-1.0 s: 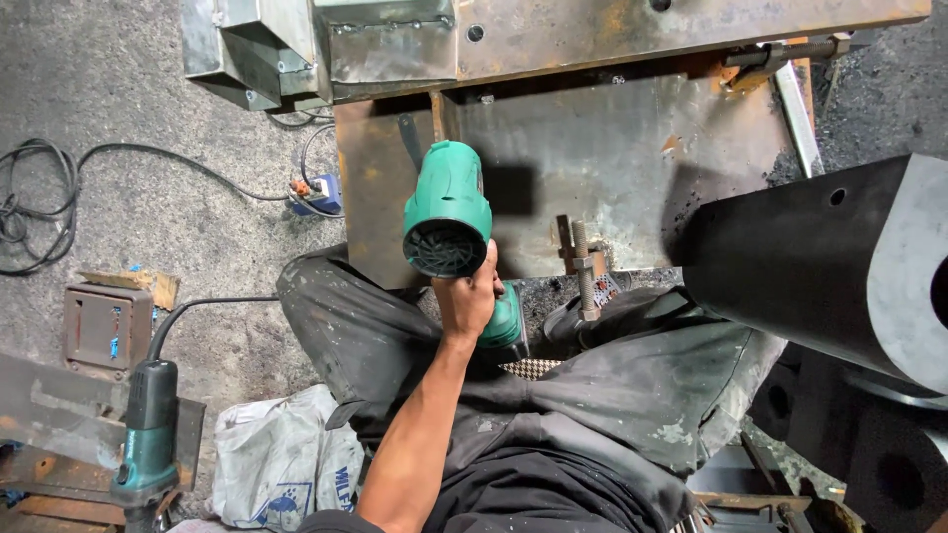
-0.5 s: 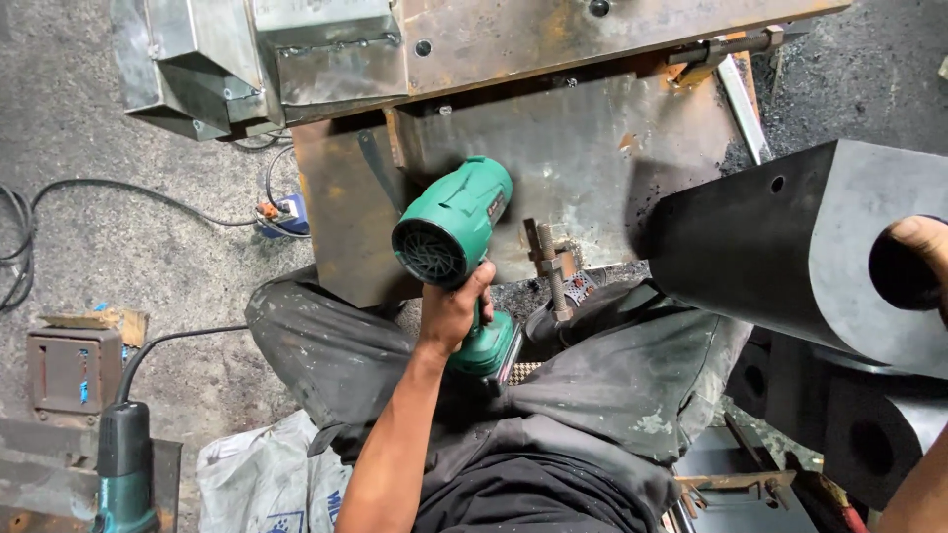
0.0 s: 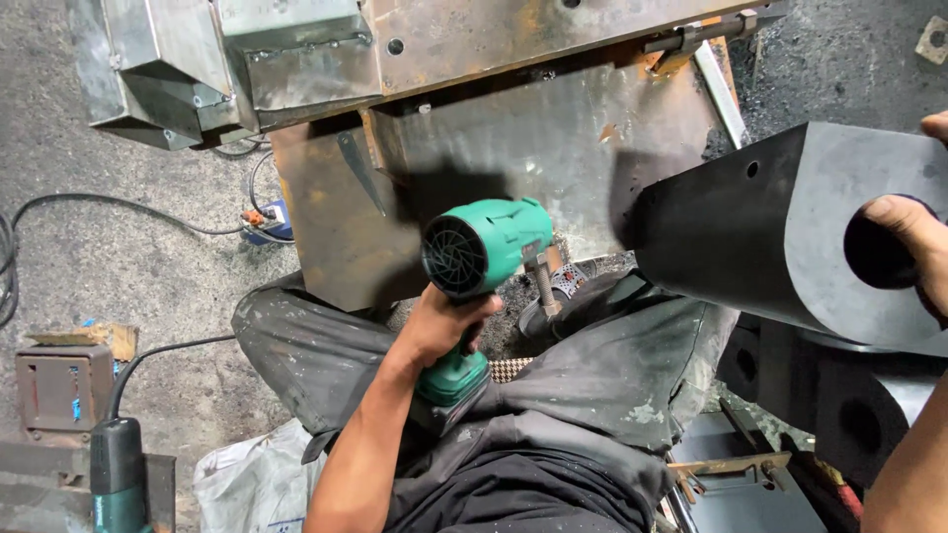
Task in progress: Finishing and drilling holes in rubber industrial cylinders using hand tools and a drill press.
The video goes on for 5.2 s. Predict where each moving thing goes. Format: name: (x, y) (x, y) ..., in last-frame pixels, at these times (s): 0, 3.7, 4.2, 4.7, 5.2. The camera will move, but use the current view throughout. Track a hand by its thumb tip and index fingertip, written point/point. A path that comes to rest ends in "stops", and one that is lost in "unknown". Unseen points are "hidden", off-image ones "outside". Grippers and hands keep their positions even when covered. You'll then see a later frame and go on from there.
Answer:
green cordless blower: (477, 274) (334, 208) (339, 185) (316, 200) (316, 200)
black rubber cylinder: (785, 234) hidden hidden (795, 217) (744, 262)
left hand: (498, 302)/(485, 305) (296, 195)/(337, 195) (316, 158)/(330, 177) (600, 258)/(595, 225) (841, 375)/(819, 282)

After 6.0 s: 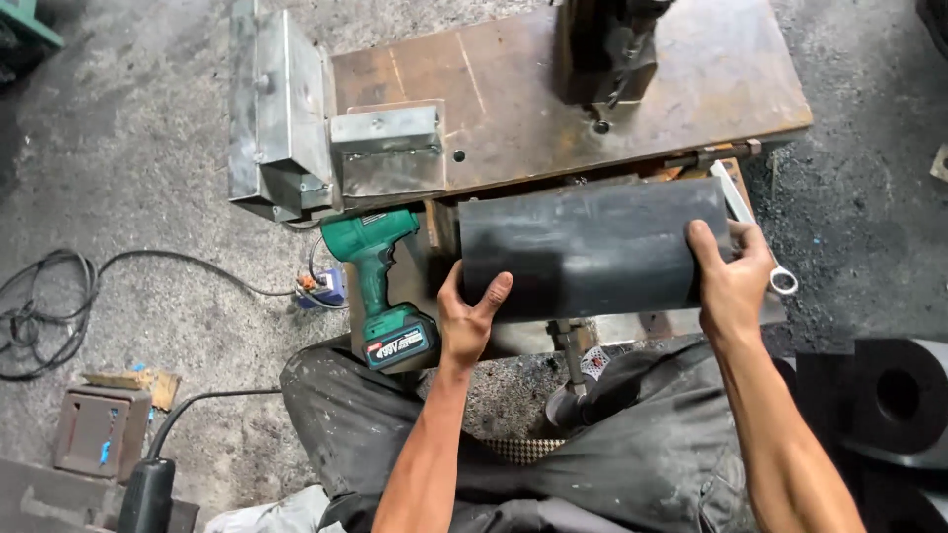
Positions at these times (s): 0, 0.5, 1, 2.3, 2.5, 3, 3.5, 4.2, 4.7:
black rubber cylinder: (590, 249) (548, 254) (541, 231) (544, 217) (543, 222) (546, 192) (522, 204) (524, 216) (524, 212)
small steel plate with square tube: (388, 145) (388, 145) (388, 145) (388, 145) (388, 145) (370, 139) (654, 254) (640, 219) (637, 198)
left hand: (505, 278)/(469, 262) (473, 258)/(465, 249) (449, 269)/(442, 275) (453, 246)/(471, 250) (466, 289)/(464, 287) (457, 342)/(455, 326) (543, 229)/(545, 206) (555, 206)/(545, 178) (555, 203)/(545, 174)
right hand: (695, 231)/(708, 228) (635, 218)/(647, 228) (598, 274)/(631, 233) (590, 233)/(636, 189) (582, 226)/(615, 187) (389, 150)/(389, 113) (652, 282)/(665, 237) (629, 238)/(640, 211) (630, 201)/(687, 193)

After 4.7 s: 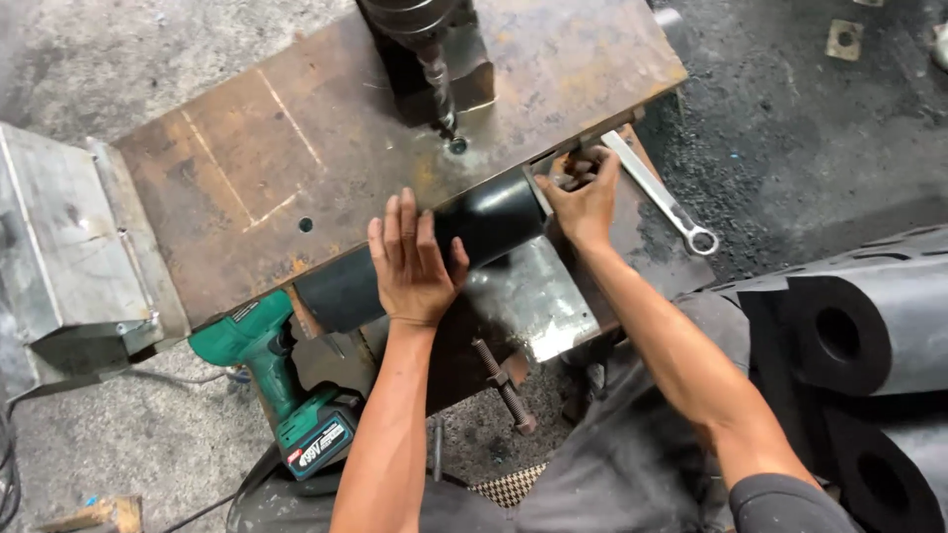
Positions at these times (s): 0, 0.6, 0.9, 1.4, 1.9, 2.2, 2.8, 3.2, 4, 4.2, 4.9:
large galvanized steel clamping block: (71, 259) (71, 259) (71, 259) (71, 259) (71, 259) (71, 259) (71, 259) (71, 259) (120, 289) (217, 344) (466, 350)
left hand: (453, 237)/(427, 213) (455, 236)/(426, 210) (452, 233)/(424, 209) (452, 231)/(423, 208) (450, 233)/(422, 209) (450, 237)/(423, 210) (451, 228)/(425, 201) (456, 252)/(424, 225) (121, 280)/outside (242, 403)/(19, 352) (465, 373)/(470, 314)
right hand: (546, 179)/(603, 152) (628, 108)/(616, 114) (611, 102)/(607, 126) (624, 110)/(615, 118) (615, 109)/(604, 104) (601, 107)/(593, 97) (606, 109)/(600, 91) (644, 73)/(649, 70) (618, 257)/(618, 260) (614, 266)/(615, 267) (559, 406)/(568, 404)

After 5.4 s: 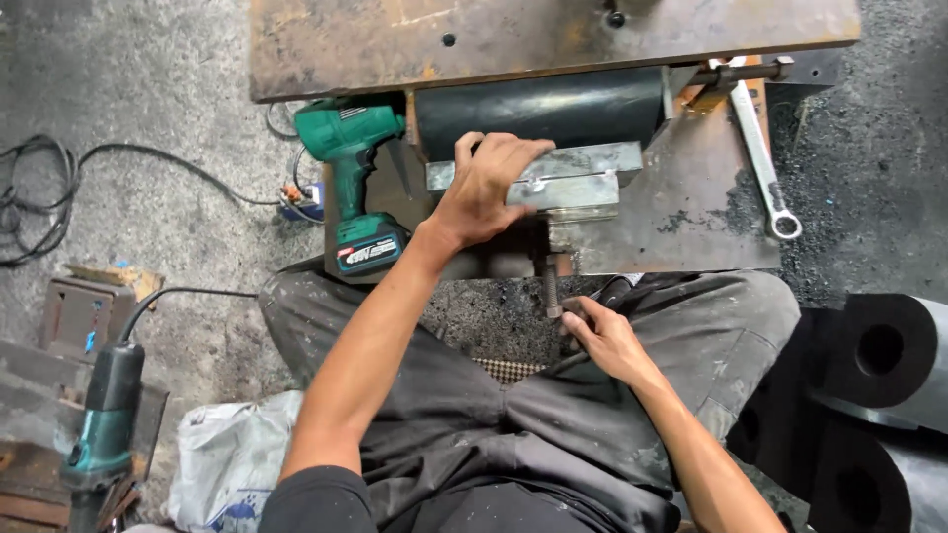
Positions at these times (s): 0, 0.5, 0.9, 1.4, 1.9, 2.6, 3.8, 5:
large galvanized steel clamping block: (541, 181) (539, 188) (534, 188) (531, 187) (541, 192) (536, 202) (542, 193) (540, 194)
left hand: (528, 209)/(548, 145) (508, 214)/(529, 215) (509, 206)/(533, 205) (493, 210)/(520, 210) (491, 211)/(521, 218) (487, 222)/(508, 218) (479, 213)/(494, 241) (473, 217)/(492, 236)
right hand: (563, 317)/(560, 312) (563, 309)/(572, 297) (562, 317)/(574, 301) (583, 299)/(563, 315) (576, 304)/(554, 313) (564, 312)/(551, 321) (558, 310)/(533, 319) (552, 309)/(534, 321)

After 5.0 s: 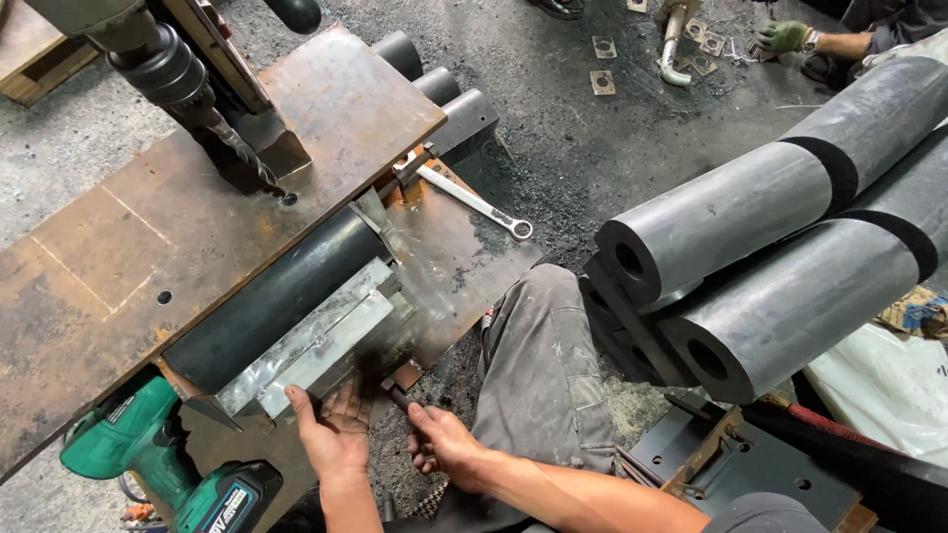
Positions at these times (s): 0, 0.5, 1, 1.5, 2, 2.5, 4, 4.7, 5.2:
silver combination wrench: (474, 201) (474, 201) (474, 201) (474, 201) (474, 201) (458, 199) (496, 196) (531, 197) (495, 220)
rusty threaded clamp bolt: (400, 397) (396, 393) (395, 389) (398, 395) (395, 381) (388, 392) (406, 390) (385, 404) (407, 343)
left hand: (288, 395)/(334, 386) (287, 394)/(338, 381) (289, 391)/(345, 385) (290, 393)/(345, 383) (364, 393)/(374, 390) (390, 391)/(398, 392) (419, 390)/(422, 415) (406, 405)/(411, 433) (400, 254)/(382, 229)
right hand: (412, 405)/(411, 424) (408, 398)/(419, 422) (405, 396)/(421, 424) (397, 400)/(411, 417) (418, 393)/(425, 386) (483, 234)/(496, 206) (525, 198)/(527, 220) (545, 244)/(551, 254) (526, 243)/(531, 245)

